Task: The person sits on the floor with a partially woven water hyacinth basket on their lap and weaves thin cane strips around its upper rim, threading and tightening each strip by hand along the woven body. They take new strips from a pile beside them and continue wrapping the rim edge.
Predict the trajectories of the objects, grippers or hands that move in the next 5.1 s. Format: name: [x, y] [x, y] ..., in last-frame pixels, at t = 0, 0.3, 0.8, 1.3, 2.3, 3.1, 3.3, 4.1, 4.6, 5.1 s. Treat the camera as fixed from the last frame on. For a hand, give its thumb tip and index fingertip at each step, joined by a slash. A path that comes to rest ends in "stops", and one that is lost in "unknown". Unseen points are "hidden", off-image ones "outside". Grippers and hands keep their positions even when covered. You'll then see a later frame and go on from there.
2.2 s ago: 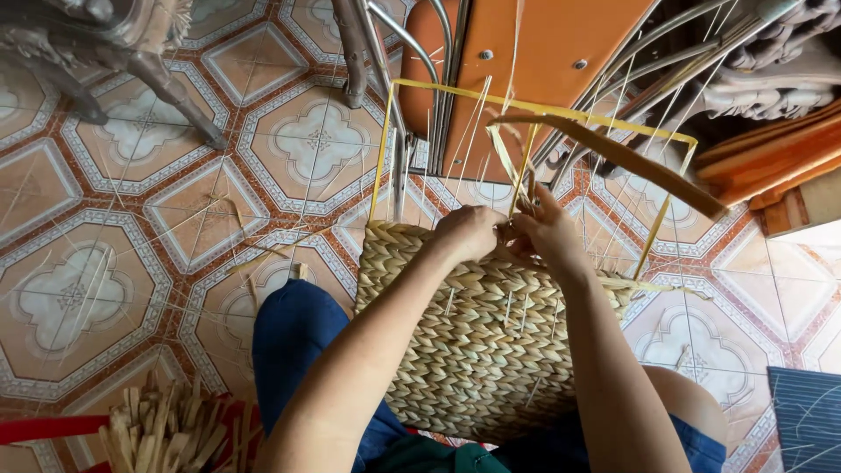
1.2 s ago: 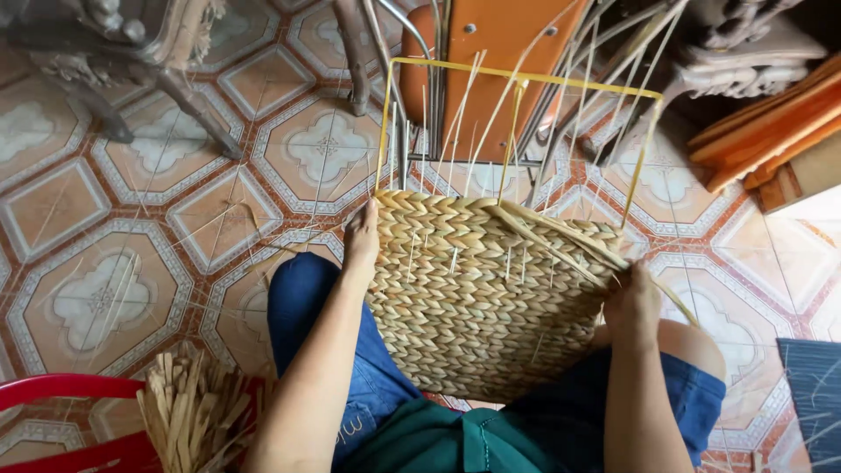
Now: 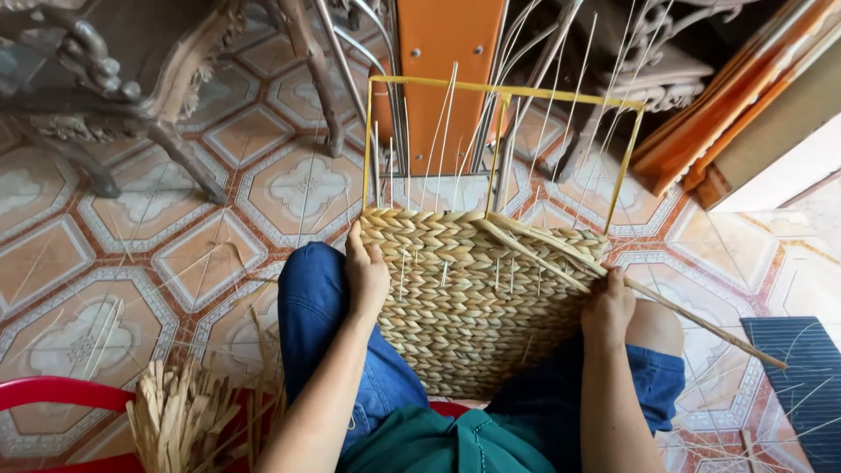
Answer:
partly woven water hyacinth basket on yellow frame: [480, 269] [474, 268] [472, 265] [470, 246] [443, 251] [454, 240] [459, 247] [456, 247] [457, 239] [456, 249]
long dried water hyacinth weaving strands: [611, 275] [604, 272] [608, 278] [593, 255] [526, 233] [521, 221] [519, 203] [528, 194] [522, 222] [526, 244]
left hand: [373, 244]/[358, 220] [365, 249]/[347, 220] [366, 239]/[353, 222] [394, 211]/[387, 206] [469, 209]/[486, 200] [469, 210]/[491, 198] [479, 216]/[486, 212] [486, 202]/[486, 202] [498, 197]/[499, 194] [479, 206]/[486, 200]
right hand: [620, 270]/[605, 266] [617, 267]/[603, 264] [607, 265]/[595, 262] [595, 273]/[587, 280] [636, 273]/[642, 272] [532, 234]/[534, 224] [531, 190]/[534, 181] [528, 195]/[519, 197] [540, 227]/[559, 228] [513, 250]/[519, 253]

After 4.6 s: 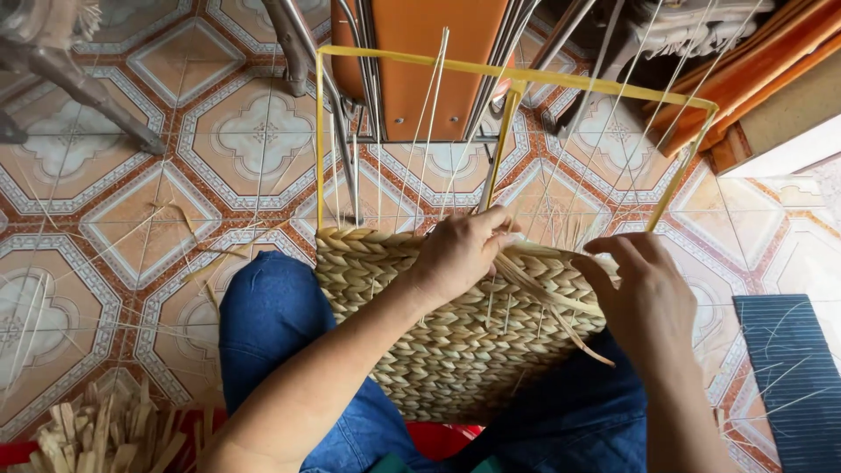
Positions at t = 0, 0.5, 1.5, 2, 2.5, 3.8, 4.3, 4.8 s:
long dried water hyacinth weaving strands: [545, 269] [548, 293] [565, 253] [555, 270] [592, 234] [654, 249] [561, 264] [575, 263]
left hand: [514, 233]/[514, 227] [486, 235]/[495, 226] [503, 227]/[511, 227] [520, 231]/[519, 226] [527, 248]/[517, 246] [520, 239]/[523, 236] [527, 235]/[528, 229] [531, 226]/[524, 219]
right hand: [566, 271]/[589, 269] [532, 306]/[537, 302] [544, 262]/[548, 233] [538, 297]/[556, 277] [581, 259]/[571, 240] [733, 268]/[765, 213] [572, 261]/[579, 259] [571, 297]/[573, 287]

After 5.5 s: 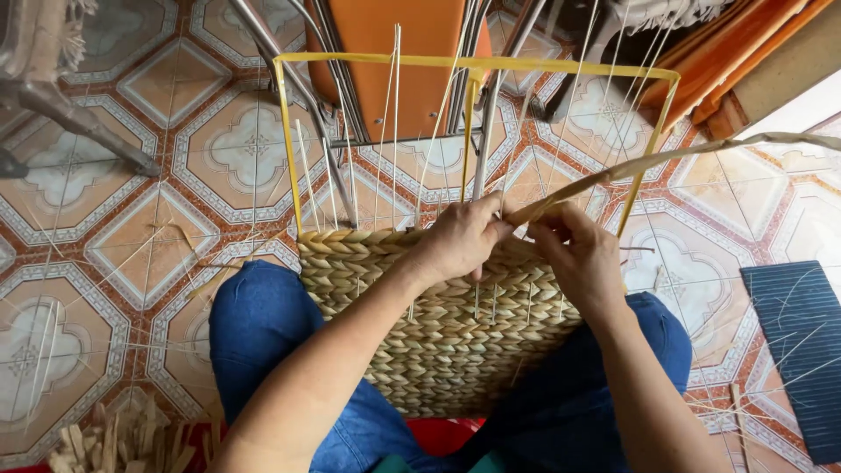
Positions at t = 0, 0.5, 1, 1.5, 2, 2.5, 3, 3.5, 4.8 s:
long dried water hyacinth weaving strands: [611, 177] [565, 256] [556, 249] [582, 204] [605, 198] [634, 208] [623, 226] [653, 238] [593, 231]
left hand: [511, 224]/[514, 220] [523, 230]/[529, 227] [524, 222]/[519, 209] [535, 226]/[519, 228] [527, 224]/[524, 222] [533, 222]/[531, 218] [530, 229]/[535, 232] [533, 230]/[532, 235] [529, 229]/[535, 226]
right hand: [536, 232]/[540, 222] [569, 247]/[593, 245] [554, 271]/[562, 258] [562, 236]/[561, 223] [624, 210]/[600, 212] [543, 253]/[546, 235] [586, 251]/[596, 200] [591, 232]/[589, 184] [548, 269]/[548, 248]

